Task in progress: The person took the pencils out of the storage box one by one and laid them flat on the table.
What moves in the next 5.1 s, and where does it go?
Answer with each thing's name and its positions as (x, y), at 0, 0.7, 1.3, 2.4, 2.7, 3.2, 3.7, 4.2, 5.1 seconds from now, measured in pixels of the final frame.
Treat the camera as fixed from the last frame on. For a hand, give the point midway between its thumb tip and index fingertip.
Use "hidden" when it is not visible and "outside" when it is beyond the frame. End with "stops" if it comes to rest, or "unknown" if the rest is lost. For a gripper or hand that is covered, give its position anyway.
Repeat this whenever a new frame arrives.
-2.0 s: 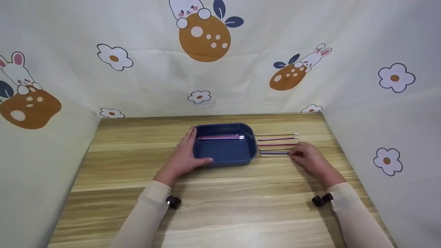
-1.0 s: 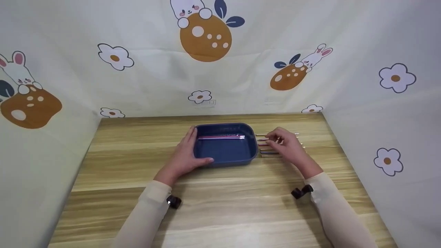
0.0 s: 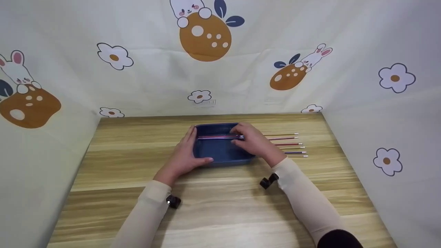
blue striped pencil: (221, 137) (221, 137) (221, 138) (222, 141) (221, 141) (223, 142) (222, 144) (224, 146) (240, 147)
right hand: (229, 140) (225, 142) (225, 143) (225, 144) (225, 145) (226, 145) (227, 148) (230, 148) (248, 149)

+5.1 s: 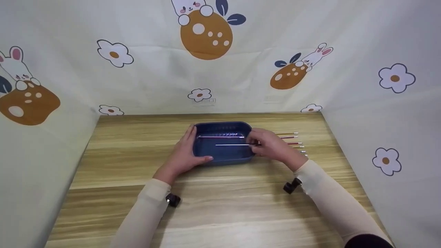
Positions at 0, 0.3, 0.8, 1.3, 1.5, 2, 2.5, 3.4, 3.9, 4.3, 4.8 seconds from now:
blue striped pencil: (240, 145) (248, 147) (259, 149) (272, 153) (275, 154) (283, 156) stops
right hand: (248, 148) (255, 149) (267, 151) (277, 155) (281, 156) (288, 158) (290, 159) (288, 162) stops

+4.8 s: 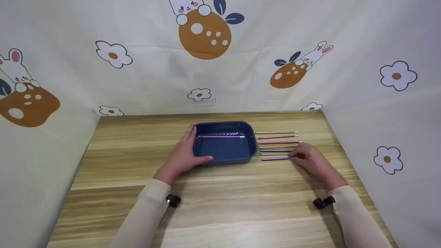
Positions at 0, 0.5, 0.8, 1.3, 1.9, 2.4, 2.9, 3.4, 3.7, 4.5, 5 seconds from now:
right hand: (288, 160) (281, 155) (267, 146) (238, 137) (228, 138) (225, 138) (225, 140) (227, 141) (227, 141) (226, 144) (230, 145)

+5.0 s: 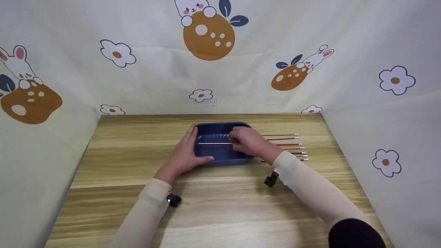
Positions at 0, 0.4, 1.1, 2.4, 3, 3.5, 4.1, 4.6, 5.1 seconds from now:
pink striped pencil: (223, 143) (224, 145) (235, 149) (263, 158) (275, 162) (282, 163) (287, 164) stops
right hand: (231, 146) (233, 148) (246, 152) (272, 160) (281, 163) (288, 164) stops

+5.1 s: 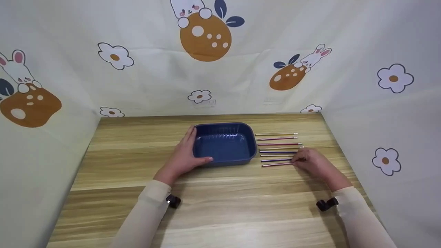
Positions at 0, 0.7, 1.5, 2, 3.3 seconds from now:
right hand: (290, 166) (289, 166) (287, 162) (280, 146) (267, 132)

